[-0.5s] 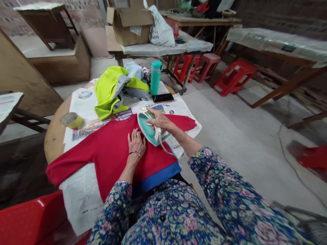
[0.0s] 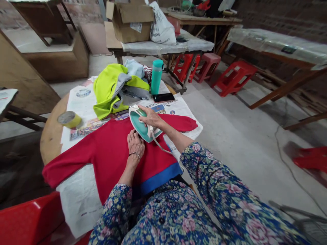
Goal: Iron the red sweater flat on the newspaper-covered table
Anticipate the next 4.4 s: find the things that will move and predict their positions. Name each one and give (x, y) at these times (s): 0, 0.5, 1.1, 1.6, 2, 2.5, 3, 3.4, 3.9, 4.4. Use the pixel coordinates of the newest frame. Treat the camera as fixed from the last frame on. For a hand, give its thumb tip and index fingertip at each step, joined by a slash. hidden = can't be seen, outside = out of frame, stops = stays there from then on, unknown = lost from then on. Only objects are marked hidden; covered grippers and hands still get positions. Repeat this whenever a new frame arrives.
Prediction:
white and teal iron: (143, 124) (155, 132) (171, 165) (166, 137) (177, 172) (163, 146) (161, 141) (155, 148) (153, 156) (133, 143)
red sweater with blue hem: (132, 153) (132, 153) (132, 153) (132, 153) (132, 153) (134, 152) (134, 146) stops
left hand: (139, 139)/(140, 133) (138, 138)/(139, 131) (143, 136)/(141, 131) (143, 136)/(141, 130) (143, 135)/(141, 130) (135, 117)/(133, 112) (133, 110)/(135, 108) (133, 123)/(135, 117) (141, 168)/(139, 155) (124, 165)/(122, 160)
right hand: (139, 119)/(136, 106) (152, 128)/(148, 114) (172, 165)/(166, 146) (165, 134)/(163, 118) (181, 172)/(172, 151) (164, 146)/(159, 128) (164, 145)/(158, 125) (156, 150)/(148, 131) (153, 158)/(145, 138) (123, 139)/(124, 123)

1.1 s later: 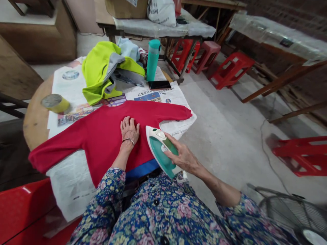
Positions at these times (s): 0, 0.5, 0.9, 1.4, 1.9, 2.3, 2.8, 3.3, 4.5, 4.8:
white and teal iron: (163, 152) (160, 126) (169, 158) (156, 134) (154, 129) (148, 135) (145, 143) (125, 131) (124, 118) (122, 111)
red sweater with blue hem: (122, 137) (122, 137) (122, 137) (127, 139) (127, 133) (124, 129) stops
left hand: (136, 125)/(134, 120) (136, 124)/(135, 119) (137, 124)/(134, 118) (128, 105)/(127, 100) (127, 98)/(128, 96) (126, 111)/(128, 105) (134, 156)/(133, 143) (116, 152)/(114, 147) (123, 102)/(121, 113) (121, 93)/(120, 101)
right hand: (165, 151)/(160, 134) (158, 122)/(157, 106) (173, 158)/(165, 138) (157, 134)/(153, 116) (158, 132)/(152, 113) (150, 137)/(141, 119) (146, 144)/(138, 126) (115, 126)/(116, 110) (139, 124)/(132, 120) (138, 124)/(132, 119)

